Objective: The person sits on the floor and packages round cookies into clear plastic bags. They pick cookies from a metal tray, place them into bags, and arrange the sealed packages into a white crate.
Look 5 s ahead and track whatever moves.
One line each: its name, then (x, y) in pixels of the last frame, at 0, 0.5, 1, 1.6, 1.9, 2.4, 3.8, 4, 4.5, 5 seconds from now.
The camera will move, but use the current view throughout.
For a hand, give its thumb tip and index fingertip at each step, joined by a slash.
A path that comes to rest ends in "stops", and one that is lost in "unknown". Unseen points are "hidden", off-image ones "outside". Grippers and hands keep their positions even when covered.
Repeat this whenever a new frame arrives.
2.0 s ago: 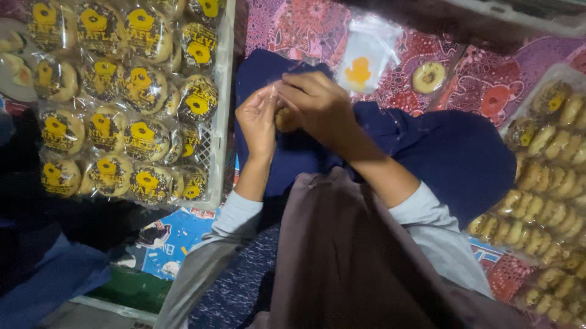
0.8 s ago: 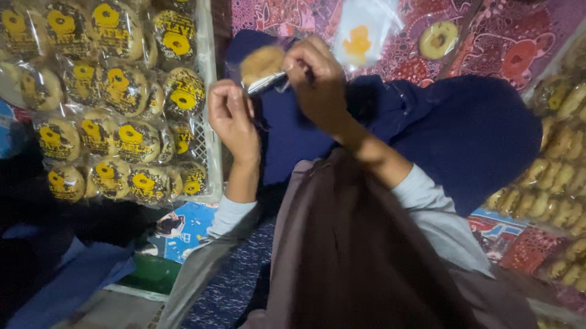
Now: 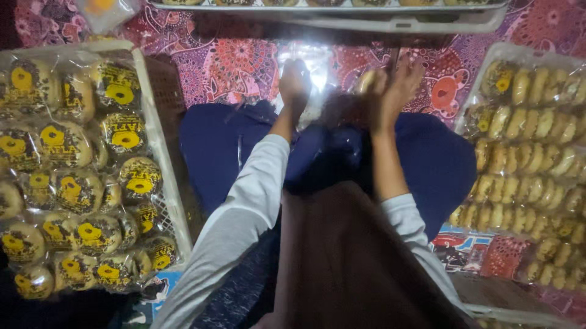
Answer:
clear bag with yellow logo: (311, 78) (298, 108) (231, 97) (202, 61) (202, 63) (197, 90) (199, 216) (197, 218) (179, 186) (214, 180)
chocolate sprinkle ring cookie: hidden hidden hidden outside (254, 85) (278, 118) (224, 197) (224, 198) (207, 162) (231, 174)
left hand: (304, 68)/(302, 62) (280, 86)/(280, 81) (248, 86)/(238, 70) (185, 58)/(201, 44) (181, 61)/(195, 41) (175, 77)/(193, 57) (208, 170)/(209, 165) (210, 168)/(212, 160) (203, 186)/(201, 173) (204, 162)/(205, 153)
right hand: (375, 71)/(396, 54) (320, 94)/(318, 84) (274, 117)/(261, 103) (293, 12)/outside (259, 105)/(263, 58) (278, 137)/(290, 101) (214, 193)/(213, 187) (210, 190)/(202, 179) (233, 181)/(222, 161) (238, 148)/(232, 148)

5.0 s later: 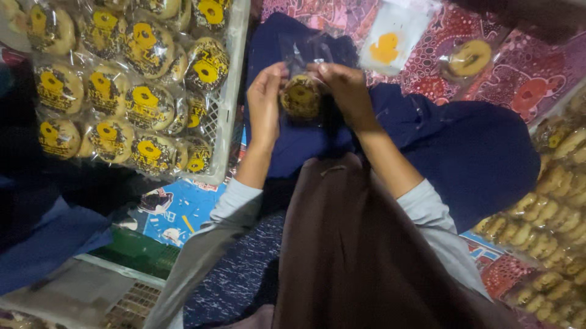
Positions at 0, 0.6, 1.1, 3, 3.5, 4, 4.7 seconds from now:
clear bag with yellow logo: (303, 84) (309, 77) (481, 57) hidden hidden hidden hidden
chocolate sprinkle ring cookie: (301, 96) (306, 75) (483, 57) hidden hidden hidden hidden
left hand: (280, 71)/(283, 62) (294, 78)/(289, 91) (476, 44)/(479, 32) (434, 40)/(429, 43) (424, 47)/(421, 48) (423, 48)/(419, 51) (413, 48)/(410, 51)
right hand: (322, 68)/(312, 68) (332, 86)/(333, 88) (491, 51)/(503, 44) unknown

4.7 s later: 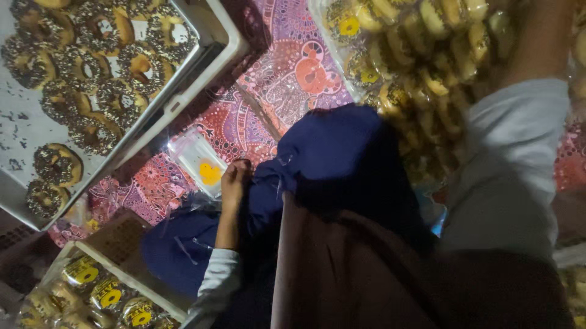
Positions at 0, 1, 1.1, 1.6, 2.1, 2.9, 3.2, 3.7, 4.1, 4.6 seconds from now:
clear bag with yellow logo: (200, 162) (200, 162) (213, 181) (180, 248) (137, 263) (127, 261) (117, 282) (151, 323) outside outside
chocolate sprinkle ring cookie: (58, 165) hidden hidden hidden hidden (109, 246) (129, 283) (155, 316) outside outside
left hand: (244, 165)/(248, 163) (208, 170)/(207, 167) (207, 169)/(210, 169) (189, 221)/(169, 219) (163, 247)/(140, 246) (130, 256)/(122, 243) (124, 275)/(110, 261) (198, 300)/(178, 295) (195, 305)/(200, 293) (201, 301)/(203, 289)
right hand: (408, 25)/outside (262, 146)/(256, 135) (240, 164)/(232, 153) (184, 232)/(178, 223) (175, 254)/(161, 249) (128, 250)/(95, 223) (154, 274)/(128, 262) (179, 297)/(160, 283) (205, 322)/(207, 315) (172, 320)/(155, 319)

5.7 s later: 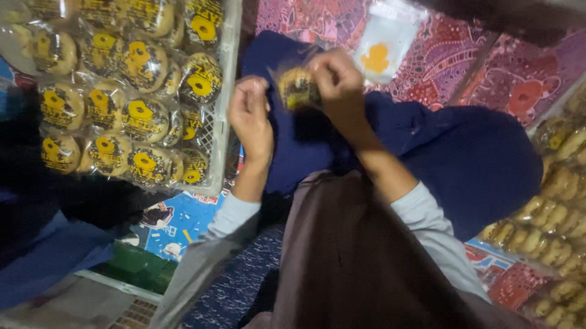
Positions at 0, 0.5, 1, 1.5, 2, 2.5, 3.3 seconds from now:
clear bag with yellow logo: (297, 86) (303, 84) (295, 54) (420, 62) (423, 65) (427, 68) (427, 68)
chocolate sprinkle ring cookie: (299, 89) (301, 89) (295, 54) (420, 62) (423, 65) (427, 68) (427, 68)
clear bag with yellow logo: (385, 44) (385, 44) (385, 44) (385, 44) (406, 32) (402, 24) outside
left hand: (263, 86)/(268, 89) (282, 76)/(287, 73) (264, 66)/(269, 73) (384, 52)/(385, 39) (397, 44)/(405, 29) (398, 30)/(398, 15) outside
right hand: (316, 64)/(316, 67) (321, 56)/(323, 75) (325, 55)/(332, 66) (429, 55)/(442, 41) (414, 31)/(418, 21) (397, 28)/(403, 15) outside

